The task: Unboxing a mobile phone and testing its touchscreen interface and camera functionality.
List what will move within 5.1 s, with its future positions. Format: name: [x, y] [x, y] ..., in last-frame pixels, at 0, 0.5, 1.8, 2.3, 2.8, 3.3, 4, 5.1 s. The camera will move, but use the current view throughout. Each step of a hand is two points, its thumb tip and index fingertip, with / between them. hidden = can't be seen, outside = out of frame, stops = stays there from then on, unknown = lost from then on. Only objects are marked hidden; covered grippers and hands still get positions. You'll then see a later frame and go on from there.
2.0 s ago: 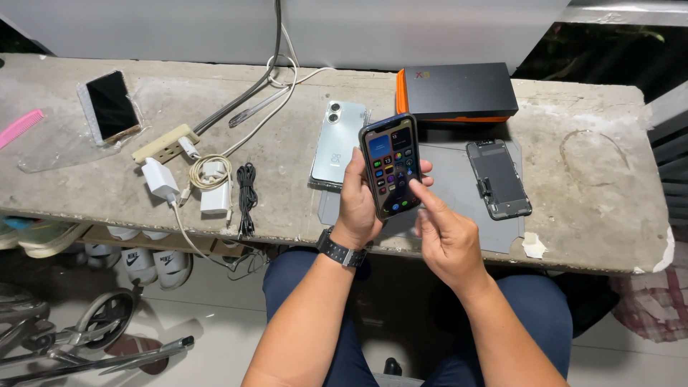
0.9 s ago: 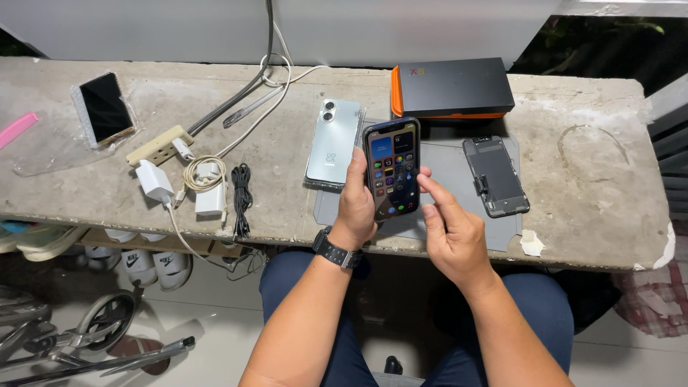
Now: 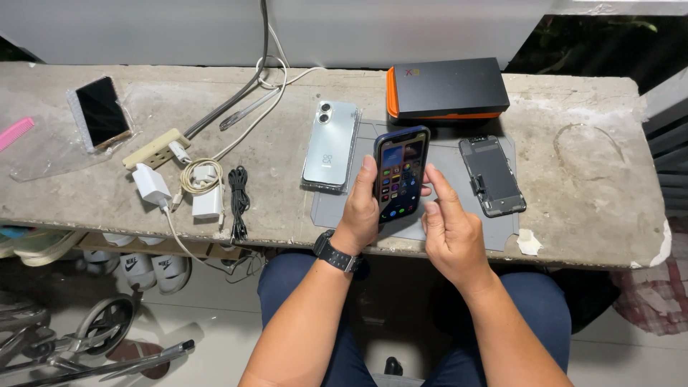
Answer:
dark blue smartphone: [400, 175] [398, 175] [349, 156] [288, 161] [170, 223] outside [66, 361] [172, 301]
left hand: [371, 160]/[418, 157] [364, 166]/[427, 166] [308, 150]/[381, 138] [241, 165]/[321, 141] [100, 241]/[216, 188] outside/[23, 292] outside/[114, 305] [124, 295]/[188, 261]
right hand: [435, 204]/[429, 172] [386, 235]/[432, 167] [394, 227]/[434, 181] [409, 219]/[435, 179] [401, 221]/[411, 188] [334, 273]/[327, 251] outside/[131, 322] [202, 358]/[187, 287]

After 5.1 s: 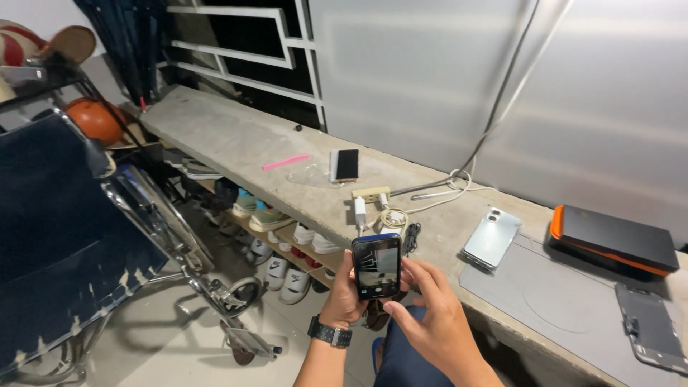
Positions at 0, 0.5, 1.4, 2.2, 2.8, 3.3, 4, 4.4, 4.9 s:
dark blue smartphone: [377, 267] [384, 269] [535, 274] [538, 257] [536, 259] [535, 258] [547, 267] [555, 270] [545, 271]
left hand: [350, 252]/[384, 255] [354, 252]/[391, 255] [509, 244]/[565, 274] [518, 230]/[567, 252] [515, 231]/[559, 254] [514, 231]/[554, 252] [522, 241]/[562, 260] [530, 243]/[576, 279] [521, 247]/[561, 264]
right hand: [389, 304]/[401, 258] [395, 305]/[410, 260] [570, 310]/[568, 280] [573, 290]/[569, 267] [561, 292]/[564, 268] [552, 292]/[560, 265] [575, 286]/[571, 277] [627, 288]/[608, 279] [561, 292]/[572, 276]

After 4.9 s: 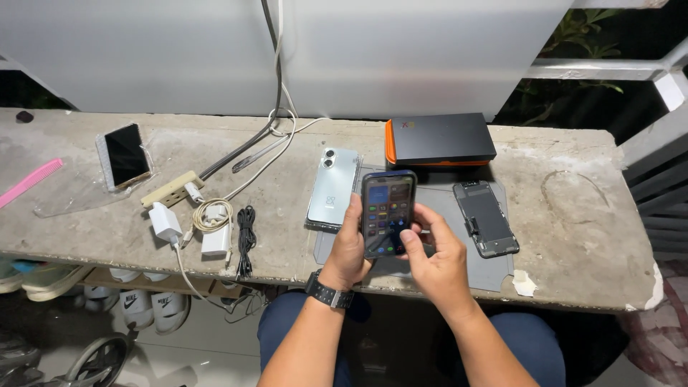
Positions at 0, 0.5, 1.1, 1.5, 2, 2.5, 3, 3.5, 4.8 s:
dark blue smartphone: [388, 214] [380, 210] [394, 215] [384, 210] [392, 211] [396, 215] [411, 227] stops
left hand: [357, 198]/[401, 198] [352, 191]/[394, 188] [364, 197]/[405, 200] [353, 192]/[399, 194] [361, 194]/[403, 199] [365, 194]/[409, 202] [388, 200]/[430, 226] [379, 201]/[421, 218] [385, 203]/[425, 221]
right hand: [408, 232]/[413, 208] [386, 242]/[407, 201] [407, 224]/[410, 198] [390, 250]/[407, 194] [406, 229]/[414, 199] [407, 231]/[416, 198] [460, 208]/[427, 202] [410, 240]/[416, 200] [406, 234]/[412, 217]

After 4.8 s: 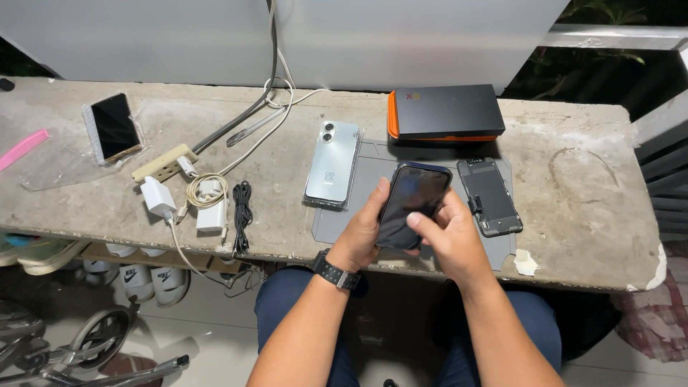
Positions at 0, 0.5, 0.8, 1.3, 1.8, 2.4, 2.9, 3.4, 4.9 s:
dark blue smartphone: [413, 206] [412, 204] [396, 197] [376, 184] [400, 196] [402, 198] [411, 205] [414, 207] [396, 194]
left hand: [387, 181]/[428, 199] [390, 178]/[430, 203] [365, 173]/[418, 191] [343, 167]/[396, 169] [369, 178]/[411, 181] [372, 174]/[416, 182] [385, 175]/[432, 201] [391, 182]/[433, 210] [365, 167]/[414, 181]
right hand: [408, 213]/[414, 195] [450, 192]/[421, 189] [436, 196]/[417, 180] [405, 209]/[409, 178] [395, 236]/[410, 178] [404, 224]/[406, 188] [436, 192]/[422, 182] [436, 191]/[425, 188] [418, 206]/[419, 177]

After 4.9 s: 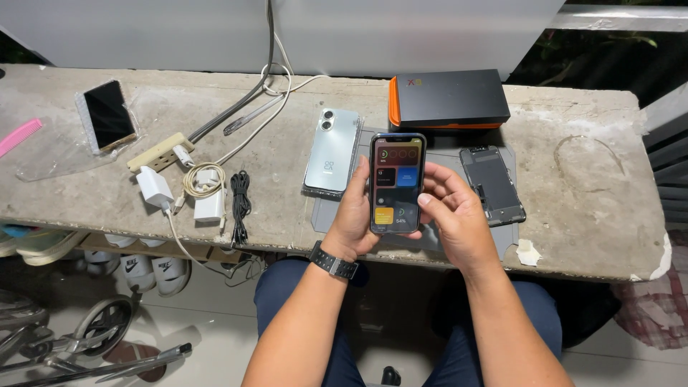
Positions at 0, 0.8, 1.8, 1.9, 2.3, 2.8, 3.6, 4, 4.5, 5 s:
left hand: [365, 157]/[415, 171] [354, 154]/[410, 170] [349, 158]/[401, 163] [353, 157]/[397, 155] [358, 158]/[397, 154] [360, 160]/[400, 155] [362, 163]/[401, 157] [357, 155]/[407, 158] stops
right hand: [420, 196]/[421, 166] [410, 220]/[416, 159] [402, 221]/[410, 158] [406, 210]/[408, 162] [402, 205]/[401, 165] [404, 206]/[400, 168] [407, 210]/[403, 173] [419, 195]/[411, 165] [423, 191]/[417, 167] [426, 190]/[422, 167]

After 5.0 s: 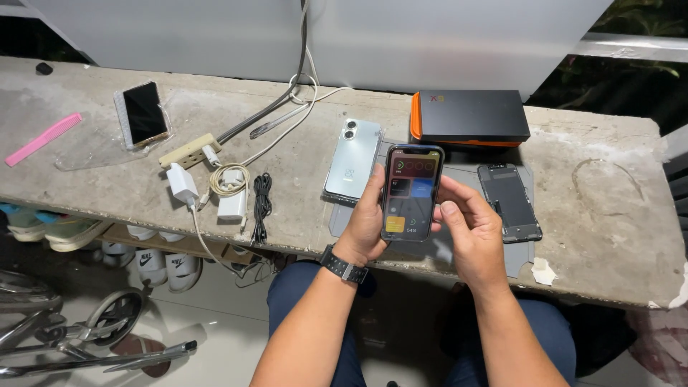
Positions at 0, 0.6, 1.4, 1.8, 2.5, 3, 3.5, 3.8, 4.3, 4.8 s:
dark blue smartphone: [411, 192] [412, 194] [413, 195] [417, 192] [418, 201] [409, 208] [410, 204] [413, 206] [389, 223] [406, 211]
left hand: [384, 164]/[430, 172] [386, 164]/[431, 172] [386, 166]/[434, 173] [389, 176]/[430, 177] [417, 211]/[420, 180] [399, 220]/[409, 176] [411, 196]/[409, 182] [406, 207]/[414, 179] [374, 250]/[410, 202] [392, 235]/[402, 189]
right hand: [445, 202]/[442, 180] [445, 203]/[443, 184] [448, 202]/[446, 185] [419, 214]/[438, 173] [405, 252]/[431, 177] [398, 262]/[418, 182] [409, 254]/[408, 193] [400, 254]/[419, 184] [391, 238]/[429, 207] [398, 261]/[431, 183]

